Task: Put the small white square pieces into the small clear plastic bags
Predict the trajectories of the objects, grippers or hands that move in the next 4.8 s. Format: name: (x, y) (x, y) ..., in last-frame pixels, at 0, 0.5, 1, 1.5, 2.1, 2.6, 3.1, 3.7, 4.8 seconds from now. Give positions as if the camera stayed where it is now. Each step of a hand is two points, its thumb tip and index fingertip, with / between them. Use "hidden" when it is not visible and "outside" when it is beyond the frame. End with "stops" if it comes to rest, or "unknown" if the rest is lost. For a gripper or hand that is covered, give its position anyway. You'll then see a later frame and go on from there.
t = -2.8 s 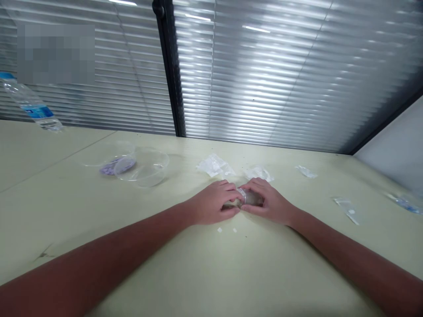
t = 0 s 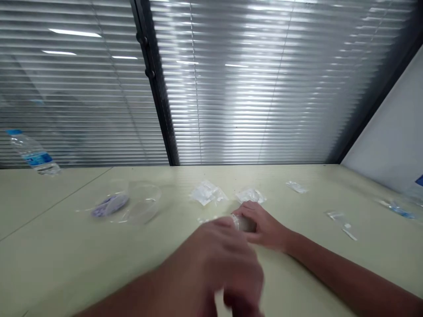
small clear plastic bag: (243, 224) (240, 222) (239, 212) (236, 189) stops
small clear plastic bag: (297, 188) (297, 188) (297, 188) (286, 189) (274, 190) (273, 190) (271, 186) (245, 217) (240, 224)
right hand: (237, 237)/(233, 219) (235, 237)/(233, 217) (234, 228)/(229, 203) (280, 185)/(280, 177) (281, 183)/(276, 180) (269, 196)/(265, 185) (265, 192)/(267, 181) (235, 231)/(233, 211) (231, 243)/(228, 217)

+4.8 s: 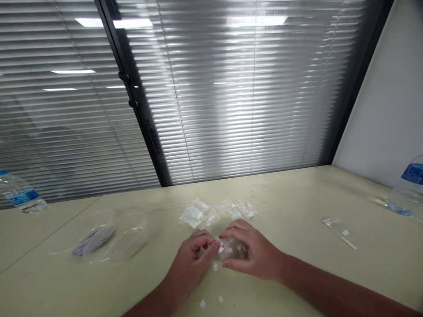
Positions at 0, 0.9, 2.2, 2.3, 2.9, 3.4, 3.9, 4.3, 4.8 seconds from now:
small clear plastic bag: (231, 249) (231, 248) (234, 235) (240, 220) (257, 205) (260, 210) stops
small clear plastic bag: (340, 232) (340, 232) (340, 232) (340, 232) (340, 232) (343, 230) (261, 255) (220, 240) (223, 232)
left hand: (219, 243)/(214, 260) (221, 248)/(222, 253) (205, 236)/(205, 235) (206, 236)/(206, 239) (209, 238)/(211, 243) (213, 240)/(213, 246) (206, 233)/(206, 241) (193, 219)/(196, 230) (211, 239)/(221, 233)
right hand: (223, 272)/(219, 241) (224, 270)/(219, 241) (231, 240)/(226, 229) (237, 221)/(232, 216) (253, 201)/(254, 192) (337, 219)/(348, 218) (259, 258)/(258, 239) (218, 247)/(221, 232) (222, 244)/(225, 229)

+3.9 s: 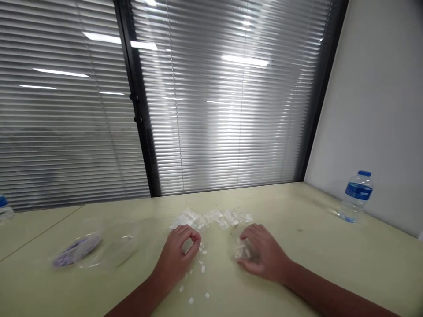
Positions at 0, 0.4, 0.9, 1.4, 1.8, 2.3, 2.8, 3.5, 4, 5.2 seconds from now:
small clear plastic bag: (243, 251) (211, 241) (213, 235) (216, 232) stops
bunch of small white square pieces: (200, 269) (200, 269) (200, 269) (200, 269) (198, 284) (199, 286) (197, 292) (197, 292) (198, 296) (196, 295)
left hand: (198, 238)/(197, 246) (186, 226)/(188, 236) (203, 241)/(211, 238) (201, 239)/(208, 243) (204, 248)/(213, 264) (219, 285)/(224, 291) (196, 233)/(195, 247) (212, 261)/(215, 271) (211, 273)/(217, 282) outside/(186, 287)
right hand: (242, 260)/(242, 243) (208, 251)/(211, 237) (211, 248)/(214, 235) (215, 241)/(215, 230) (217, 238)/(216, 228) (216, 238)/(216, 228) (215, 238)/(215, 228) (215, 238)/(215, 229) stops

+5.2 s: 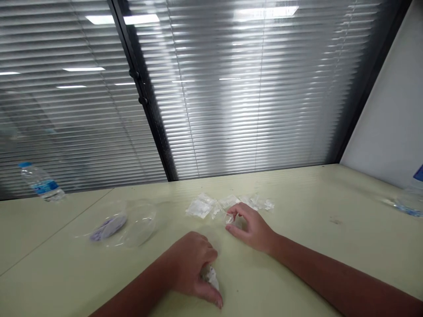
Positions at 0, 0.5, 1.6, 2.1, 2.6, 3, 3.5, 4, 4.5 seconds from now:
small clear plastic bag: (233, 219) (233, 220) (232, 221) (231, 222) (231, 224) (227, 228) (226, 231) (228, 237) (228, 234)
bunch of small white square pieces: (211, 277) (203, 257) (208, 245) stops
left hand: (223, 311)/(201, 270) (214, 241)/(199, 247) (205, 256)/(209, 238) (210, 249)/(212, 243) (212, 237)/(209, 240) (214, 230)/(210, 237) (218, 228)/(215, 236) (223, 235)/(220, 241) (221, 232)/(223, 237)
right hand: (228, 227)/(228, 217) (228, 228)/(228, 217) (229, 229)/(228, 218) (227, 231)/(227, 220) (227, 232)/(226, 220) (224, 237)/(225, 225) (225, 239)/(226, 230) (224, 250)/(224, 237) (225, 246)/(223, 231)

